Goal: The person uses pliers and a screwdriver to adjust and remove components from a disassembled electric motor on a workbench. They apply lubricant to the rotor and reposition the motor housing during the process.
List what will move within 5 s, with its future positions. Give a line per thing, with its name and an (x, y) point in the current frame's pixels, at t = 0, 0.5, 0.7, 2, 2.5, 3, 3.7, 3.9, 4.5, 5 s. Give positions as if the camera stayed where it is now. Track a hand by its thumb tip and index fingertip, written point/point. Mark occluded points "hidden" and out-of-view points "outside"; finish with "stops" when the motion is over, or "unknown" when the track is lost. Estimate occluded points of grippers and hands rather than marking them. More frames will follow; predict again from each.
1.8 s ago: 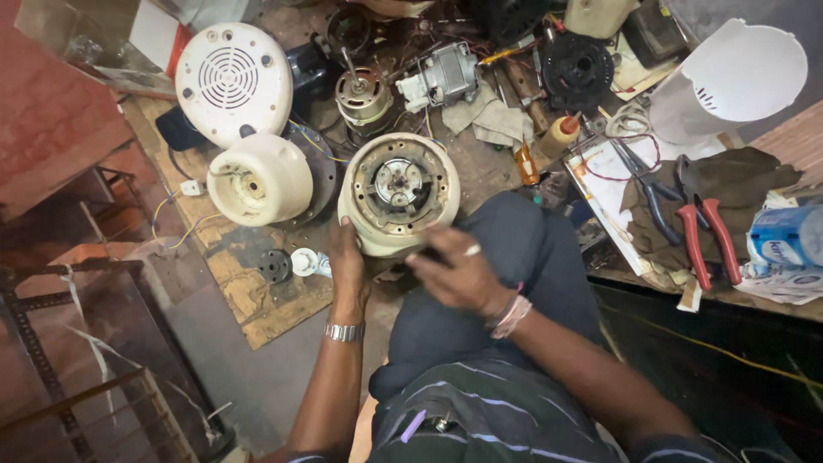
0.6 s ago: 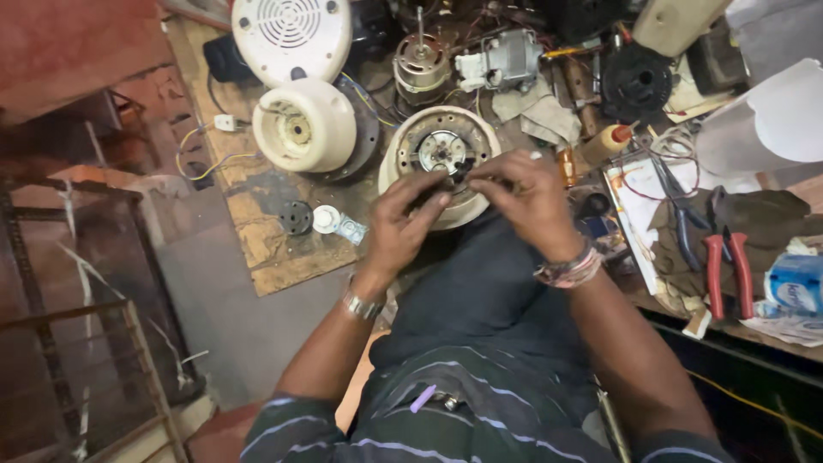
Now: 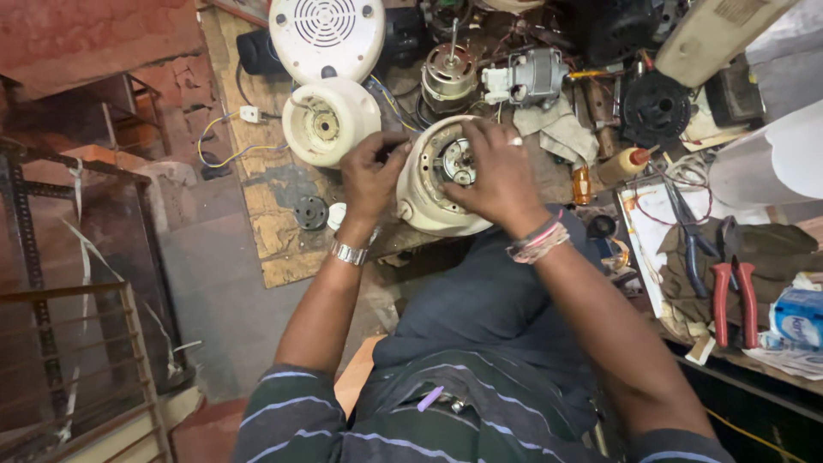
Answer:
left hand: (409, 147)/(407, 137) (429, 149)/(429, 139) (432, 146)/(432, 134) (427, 138)/(430, 126) (428, 141)/(436, 129) (434, 150)/(439, 127) (435, 145)/(440, 127) (425, 145)/(432, 134) (419, 145)/(426, 132) (435, 135)/(435, 122)
right hand: (445, 189)/(467, 119) (447, 180)/(468, 134) (450, 176)/(484, 130) (447, 176)/(471, 136) (451, 174)/(483, 135) (452, 176)/(486, 136) (444, 178)/(478, 144) (439, 181)/(473, 146) (437, 181)/(467, 145) (439, 179)/(460, 138)

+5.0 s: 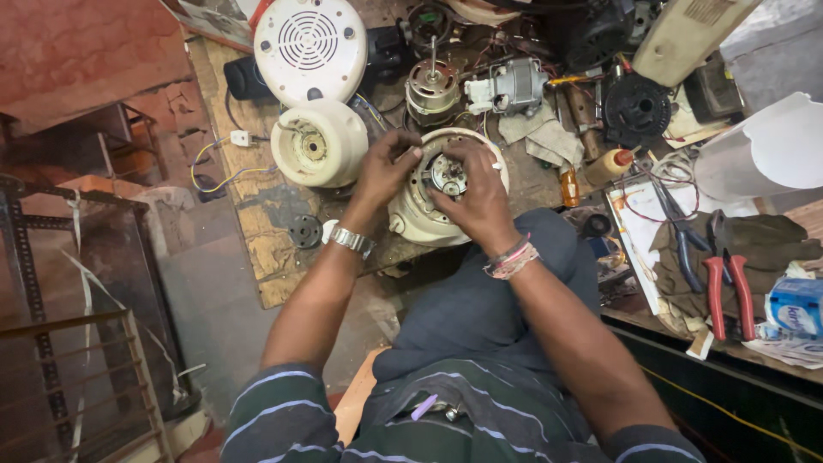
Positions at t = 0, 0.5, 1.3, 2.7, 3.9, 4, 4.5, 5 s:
cream mixer base housing with motor: (447, 185) (452, 186) (475, 168) (471, 168) (475, 169) (474, 169) stops
cream plastic cup-shaped cover: (319, 143) (319, 143) (319, 143) (288, 116) (187, 118) (201, 154) (254, 181) (256, 182)
left hand: (424, 147)/(424, 134) (403, 184)/(397, 159) (455, 188)/(423, 134) (220, 130)/(264, 104) (212, 131)/(169, 141) (233, 163)/(190, 178) (279, 192)/(216, 173) (493, 201)/(452, 116)
right hand: (430, 190)/(447, 149) (499, 205)/(513, 171) (518, 185)/(519, 158) (517, 180)/(534, 154) (524, 183)/(539, 157) (523, 183)/(537, 158) (510, 187)/(522, 166) (522, 171)/(536, 150)

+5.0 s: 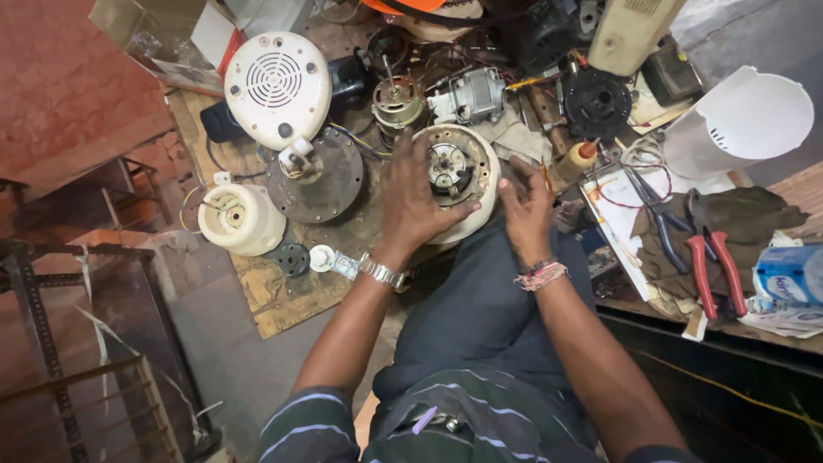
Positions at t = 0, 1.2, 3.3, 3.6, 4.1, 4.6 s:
cream mixer base housing with motor: (446, 180) (420, 181) (411, 177) (442, 188) (450, 189) (452, 192)
grey-beige cloth rag: (518, 138) (518, 138) (589, 78) (604, 80) stops
silver motor with white plastic end: (465, 96) (465, 96) (465, 96) (465, 100) (463, 103) (500, 52)
left hand: (475, 207)/(422, 131) (422, 216)/(372, 136) (396, 202)/(348, 124) (448, 229)/(404, 148) (471, 237)/(427, 164) (474, 242)/(430, 169)
right hand: (500, 175)/(511, 152) (438, 193)/(463, 153) (610, 69)/(613, 65) (499, 110)/(486, 75) (481, 129)/(470, 68) (513, 101)/(539, 27)

